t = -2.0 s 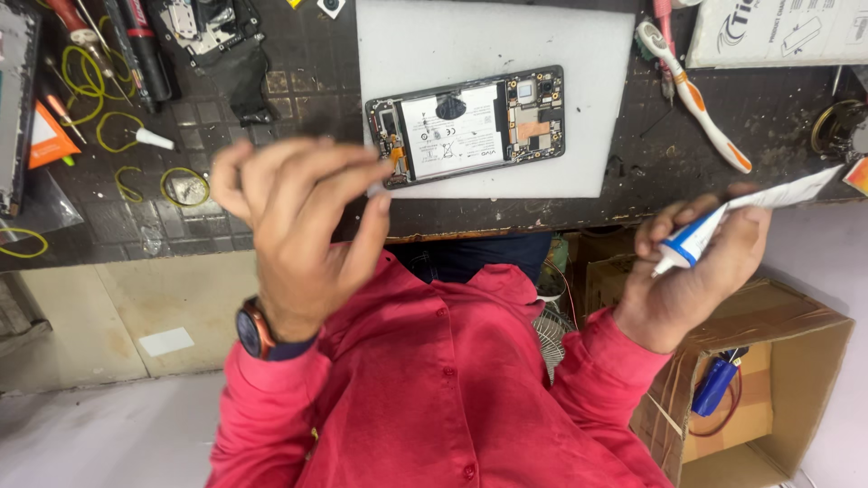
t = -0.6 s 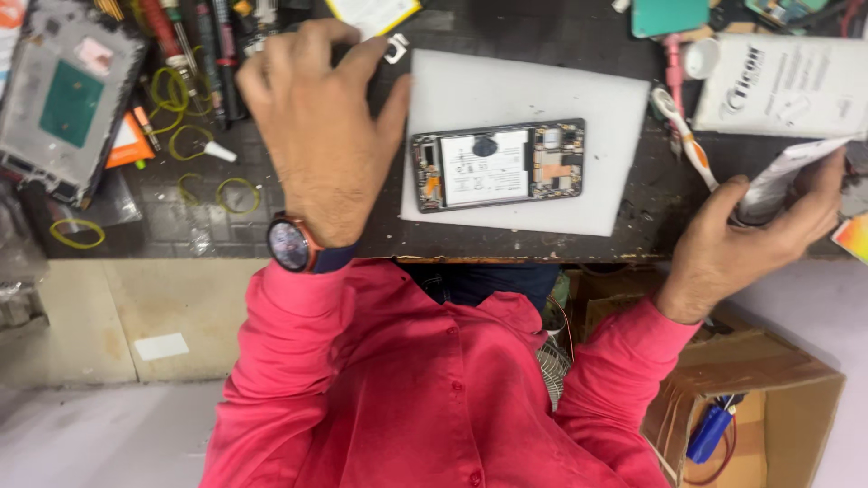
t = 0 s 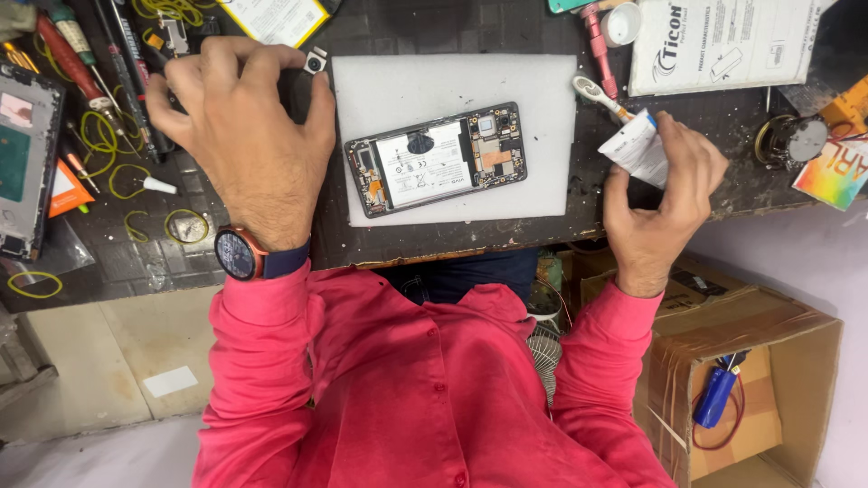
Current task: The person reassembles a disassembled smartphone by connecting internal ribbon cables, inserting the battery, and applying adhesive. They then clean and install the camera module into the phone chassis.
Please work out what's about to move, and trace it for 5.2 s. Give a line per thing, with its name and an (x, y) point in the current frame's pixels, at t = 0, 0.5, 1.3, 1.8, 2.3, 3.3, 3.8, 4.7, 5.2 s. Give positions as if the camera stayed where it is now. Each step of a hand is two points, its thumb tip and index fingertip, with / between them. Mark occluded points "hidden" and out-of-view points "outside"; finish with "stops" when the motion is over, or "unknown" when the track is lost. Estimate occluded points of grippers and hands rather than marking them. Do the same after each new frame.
white and blue adhesive tube: (643, 149) (618, 154) stops
small square camera module: (315, 62) (338, 114) (449, 284) (453, 277) (461, 265) (430, 199) (424, 195) (386, 240) (375, 241)
left hand: (312, 90)/(296, 73) (330, 134)/(312, 123) (433, 303)/(424, 280) (434, 299)/(431, 268) (447, 281)/(445, 252) (417, 215)/(419, 173) (421, 205)/(420, 171) (385, 248)/(380, 215) (378, 248)/(373, 210)
right hand: (625, 170)/(665, 124) (648, 185)/(681, 173) (465, 271)/(463, 257) (463, 273)/(463, 260) (469, 262)/(478, 248) (495, 248)/(496, 243) (623, 205)/(644, 191) outside (798, 116)/(818, 82)

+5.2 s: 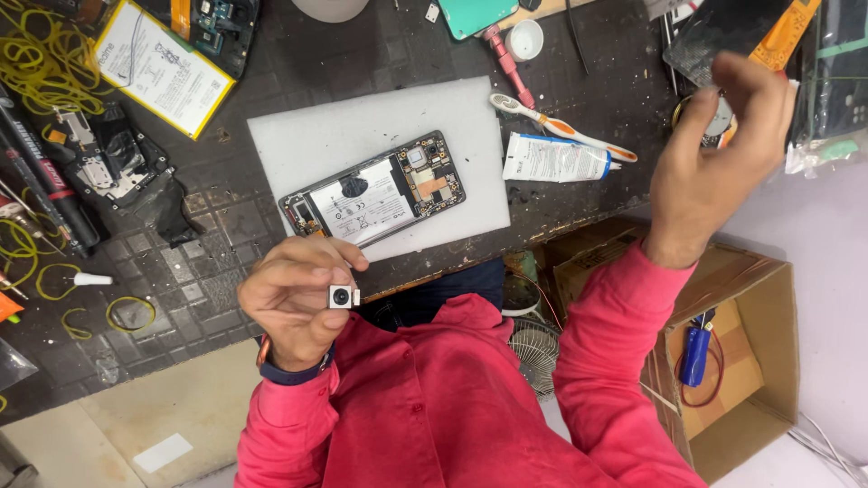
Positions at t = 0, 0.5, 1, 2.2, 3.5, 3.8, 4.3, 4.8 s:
small square camera module: (340, 297) (347, 295) (357, 294) (356, 268) (487, 334) (487, 338) stops
left hand: (339, 311)/(328, 275) (345, 310)/(343, 277) (358, 305)/(354, 275) (363, 281)/(353, 257) (487, 340)/(499, 325) (503, 340)/(516, 323) (487, 344)/(499, 330) (483, 349)/(492, 334)
right hand: (712, 101)/(720, 69) (644, 185)/(644, 184) (474, 465)/(423, 413) (475, 338)/(477, 312) (496, 333)/(505, 321) (491, 344)/(502, 329) (491, 341)/(502, 332) (486, 348)/(503, 337)

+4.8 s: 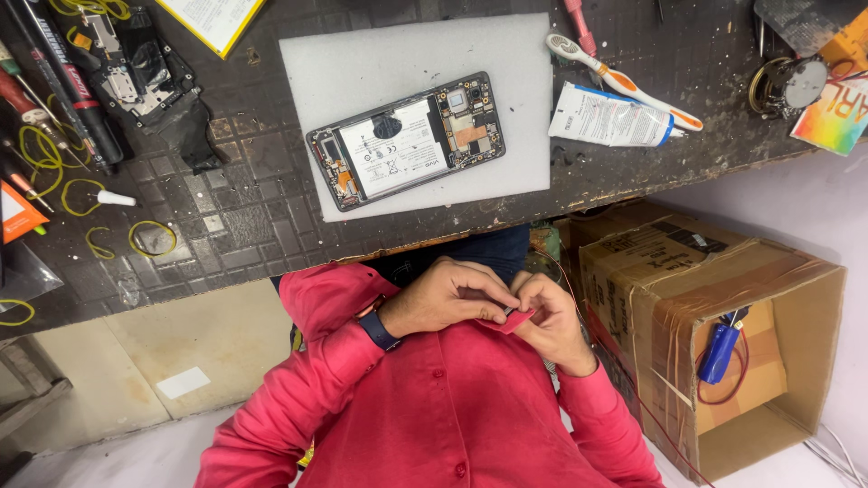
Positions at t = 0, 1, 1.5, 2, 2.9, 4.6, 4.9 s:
small square camera module: (509, 310) (508, 311) (506, 304) (495, 307) (469, 98) stops
left hand: (502, 318)/(514, 303) (511, 318)/(523, 301) (499, 313)/(518, 289) (482, 322)/(494, 291) (342, 174)/(328, 170) (347, 167)/(335, 159) (348, 167)/(335, 156)
right hand: (504, 317)/(522, 308) (507, 318)/(522, 307) (515, 329)/(535, 297) (483, 311)/(504, 320) (469, 118)/(469, 108) (479, 130)/(467, 101) (482, 134)/(465, 102)

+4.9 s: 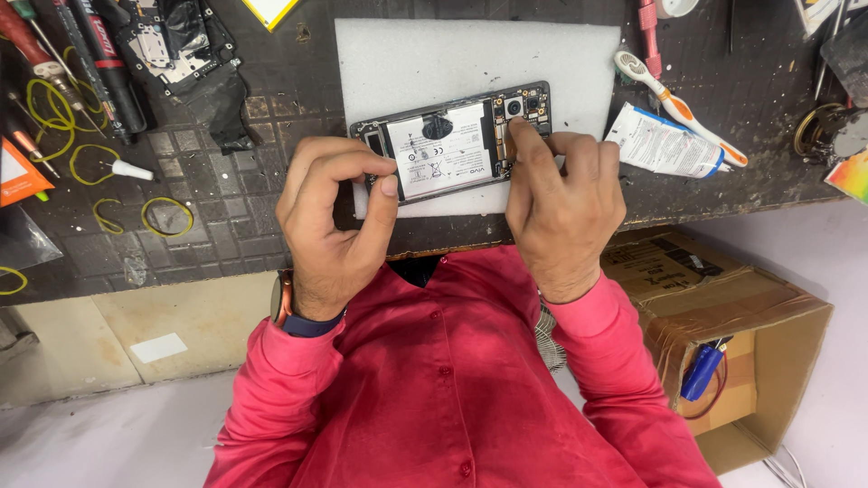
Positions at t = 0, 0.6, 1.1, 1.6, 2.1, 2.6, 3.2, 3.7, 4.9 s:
left hand: (390, 174)/(380, 163) (390, 172)/(380, 163) (390, 174)/(380, 163) (386, 175)/(376, 164) (339, 196)/(366, 171) (265, 206)/(346, 175) (284, 196)/(350, 173) (304, 198)/(336, 191) (286, 193)/(254, 233)
right hand: (526, 155)/(518, 121) (529, 164)/(523, 133) (526, 162)/(516, 130) (552, 170)/(518, 137) (555, 181)/(520, 142) (552, 191)/(531, 173) (540, 196)/(509, 166) (545, 199)/(512, 168) (569, 186)/(600, 166)

